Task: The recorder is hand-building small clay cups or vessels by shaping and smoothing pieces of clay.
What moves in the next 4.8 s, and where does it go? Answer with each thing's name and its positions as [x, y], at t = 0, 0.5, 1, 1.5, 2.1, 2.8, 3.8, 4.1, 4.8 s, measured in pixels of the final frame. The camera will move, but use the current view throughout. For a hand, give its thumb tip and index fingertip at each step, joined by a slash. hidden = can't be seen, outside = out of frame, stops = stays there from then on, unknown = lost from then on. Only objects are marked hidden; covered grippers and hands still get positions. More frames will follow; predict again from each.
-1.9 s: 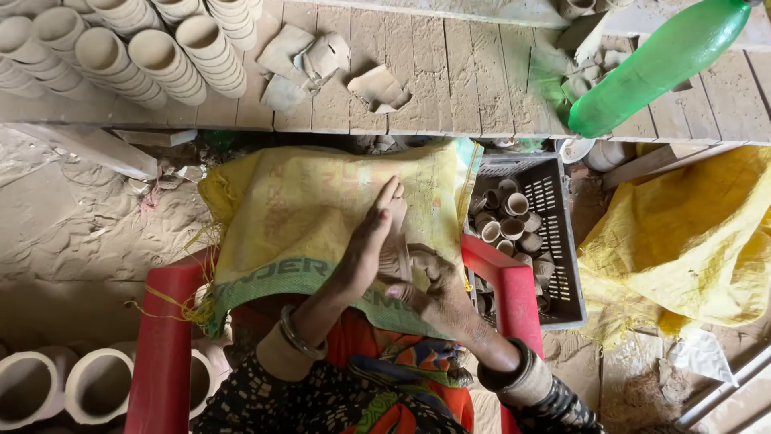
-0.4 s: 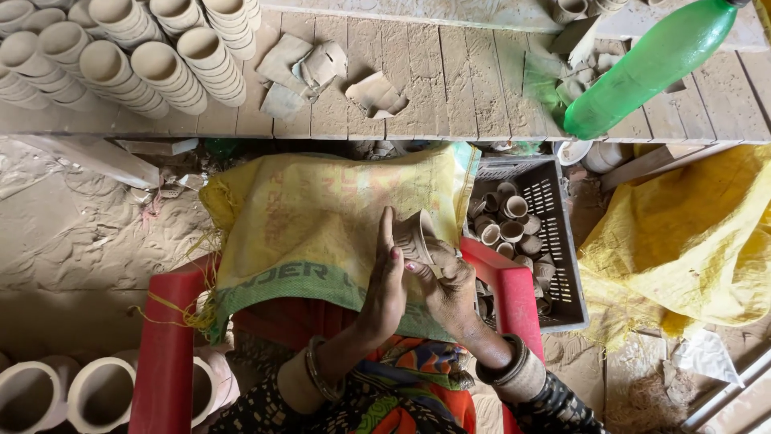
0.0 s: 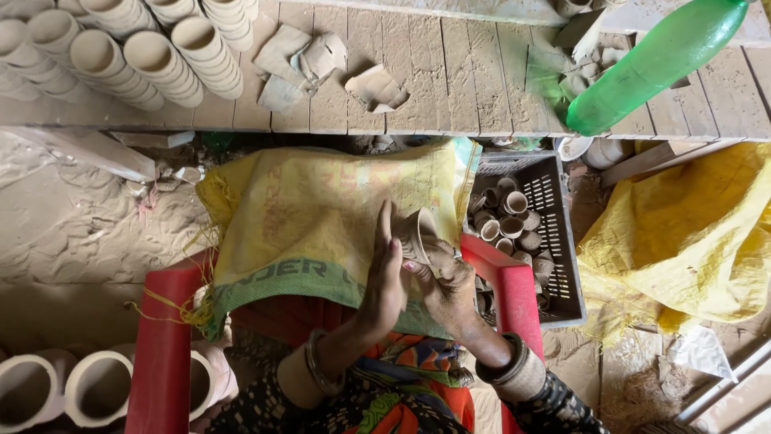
small clay cup: [417, 236] [395, 254] [411, 239] [411, 241] [419, 234] [412, 246] hidden hidden hidden
piece of sandpaper: hidden [388, 224] [393, 237] hidden hidden [395, 277] [401, 269] [406, 266] [416, 262]
left hand: [391, 241]/[381, 201] [368, 220]/[376, 185] [380, 238]/[386, 203] [378, 234]/[378, 195] [399, 254]/[388, 203] [379, 228]/[411, 218] [465, 294]/[474, 248] [438, 247]/[442, 215] [463, 264]/[464, 237]
right hand: [407, 263]/[405, 247] [396, 290]/[387, 285] [403, 264]/[398, 248] [403, 268]/[400, 256] [425, 268]/[415, 258] [443, 235]/[428, 226] [429, 265]/[432, 251] [441, 248]/[439, 243] [442, 246]/[437, 244]

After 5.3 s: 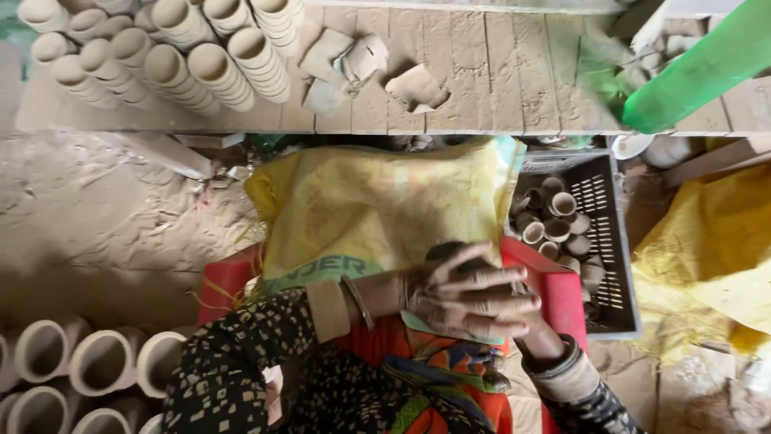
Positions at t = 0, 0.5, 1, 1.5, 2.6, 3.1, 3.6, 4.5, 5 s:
piece of sandpaper: [448, 256] [442, 254] [435, 253] [427, 251] hidden [427, 247] [439, 272] [439, 251] [440, 240]
left hand: [500, 345]/[529, 336] [447, 217]/[458, 205] [463, 237]/[476, 222] [486, 335]/[506, 318] [460, 227]/[470, 210] [469, 246]/[473, 212] [501, 273]/[504, 240] [472, 243]/[478, 215] [507, 301]/[527, 284]
right hand: [454, 265]/[457, 246] [455, 253]/[447, 231] [467, 256]/[463, 258] [462, 275]/[462, 254] [443, 282]/[447, 266] [449, 272]/[442, 249] [451, 264]/[450, 251] [461, 268]/[454, 265] [461, 259]/[466, 238]

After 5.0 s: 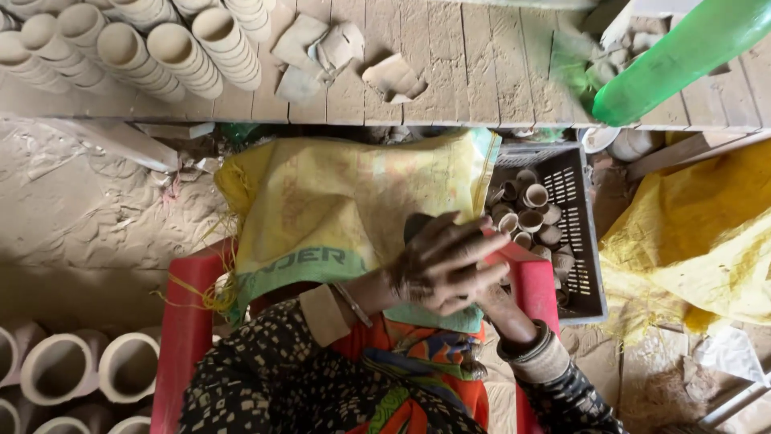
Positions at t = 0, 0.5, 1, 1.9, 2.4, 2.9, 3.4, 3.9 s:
piece of sandpaper: [422, 231] [411, 237] [417, 239] [428, 243] [421, 245] [414, 248] [407, 251] [419, 216]
left hand: [490, 290]/[508, 271] [452, 216]/[445, 179] [438, 225]/[440, 210] [481, 261]/[490, 225] [438, 217]/[444, 200] [438, 222]/[444, 204] [469, 271]/[466, 226] [484, 248]/[497, 214]
right hand: [445, 250]/[449, 230] [461, 240]/[451, 222] [426, 262]/[432, 249] [446, 241]/[440, 236] [432, 255]/[430, 243] [428, 261]/[426, 241] [442, 268]/[437, 235] [449, 271]/[457, 232]

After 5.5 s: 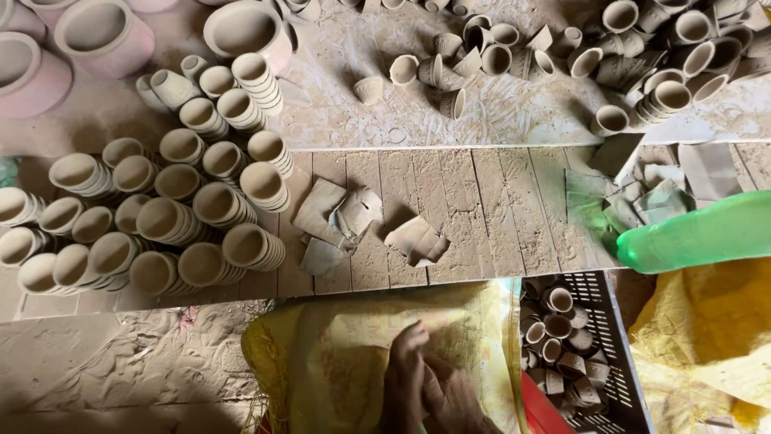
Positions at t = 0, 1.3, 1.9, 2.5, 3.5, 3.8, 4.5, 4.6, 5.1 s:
small clay cup: hidden [533, 394] [529, 432] [510, 413] [519, 402] [531, 432] [530, 420] [512, 395] [526, 401]
piece of sandpaper: hidden [477, 397] outside [461, 426] outside outside outside outside [476, 374]
left hand: [411, 344]/[423, 329] outside/[526, 419] outside/[505, 420] [496, 433]/[505, 419] outside outside outside outside [491, 430]/[510, 403]

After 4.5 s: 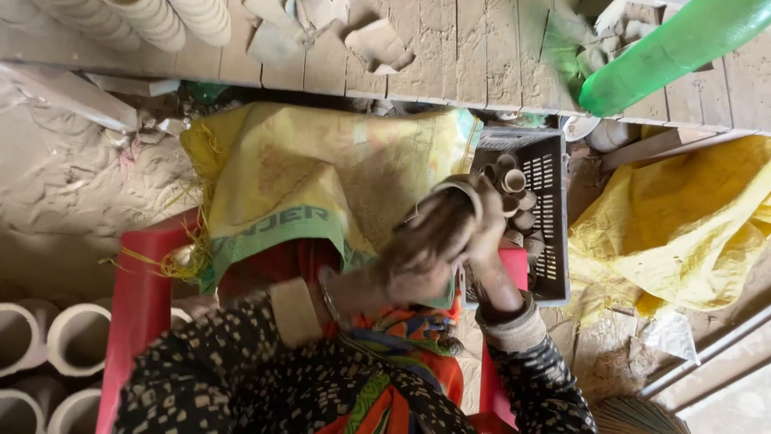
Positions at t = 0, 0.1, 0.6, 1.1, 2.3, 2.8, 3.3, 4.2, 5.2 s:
small clay cup: [460, 207] [450, 195] [461, 197] [465, 182] [463, 200] [453, 190] [453, 182] [464, 180] [463, 201]
piece of sandpaper: [424, 219] [430, 206] [419, 165] [412, 199] [288, 205] [299, 242] [277, 262] [282, 267] [423, 195]
yellow cement sack with green border: [331, 193] [331, 193] [331, 193] [331, 193] [331, 193] [335, 195] [321, 195] [326, 197] [365, 202]
left hand: [464, 240]/[473, 210] [452, 236]/[464, 209] [424, 218]/[446, 193] [404, 180]/[409, 175] [292, 217]/[307, 210] [329, 274]/[324, 232] [281, 289]/[296, 261] [297, 289]/[298, 253] [427, 242]/[438, 206]
right hand: [470, 191]/[459, 176] [475, 181]/[454, 173] [479, 168]/[455, 166] [503, 160]/[478, 152] [487, 170]/[441, 168] [479, 169]/[443, 161] [487, 162]/[446, 156] [488, 157]/[450, 158] [491, 176]/[448, 171]

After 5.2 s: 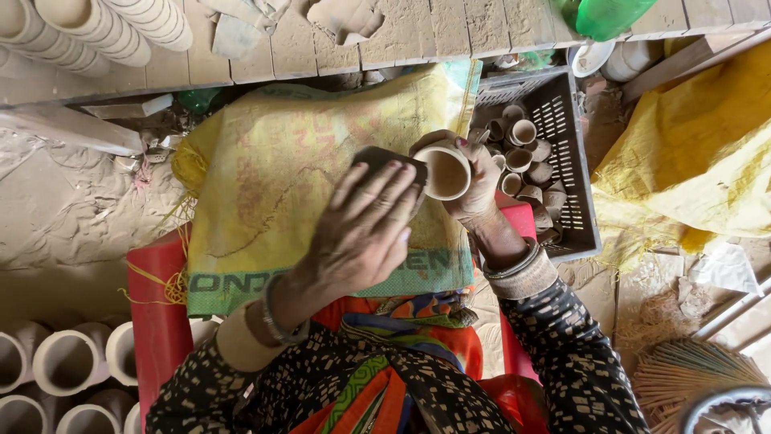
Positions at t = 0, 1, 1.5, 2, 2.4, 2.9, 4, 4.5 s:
small clay cup: [442, 172] [444, 169] [434, 167] [432, 150] [457, 160] [433, 178] [418, 196] [443, 179]
piece of sandpaper: [388, 176] [428, 199] [405, 193] [327, 202] [326, 180] [375, 178] [367, 189] [424, 206]
left hand: [402, 223]/[406, 184] [436, 215]/[442, 195] [433, 211]/[439, 190] [312, 197]/[321, 177] [329, 197]/[336, 165] [416, 201]/[435, 178] [410, 220]/[426, 203] [434, 222]/[441, 202]
right hand: [466, 140]/[423, 145] [439, 154]/[439, 154] [422, 155]/[423, 143] [463, 116]/[422, 120] [476, 116]/[429, 154] [449, 147]/[427, 151] [422, 173]/[416, 168] [455, 166]/[436, 151]

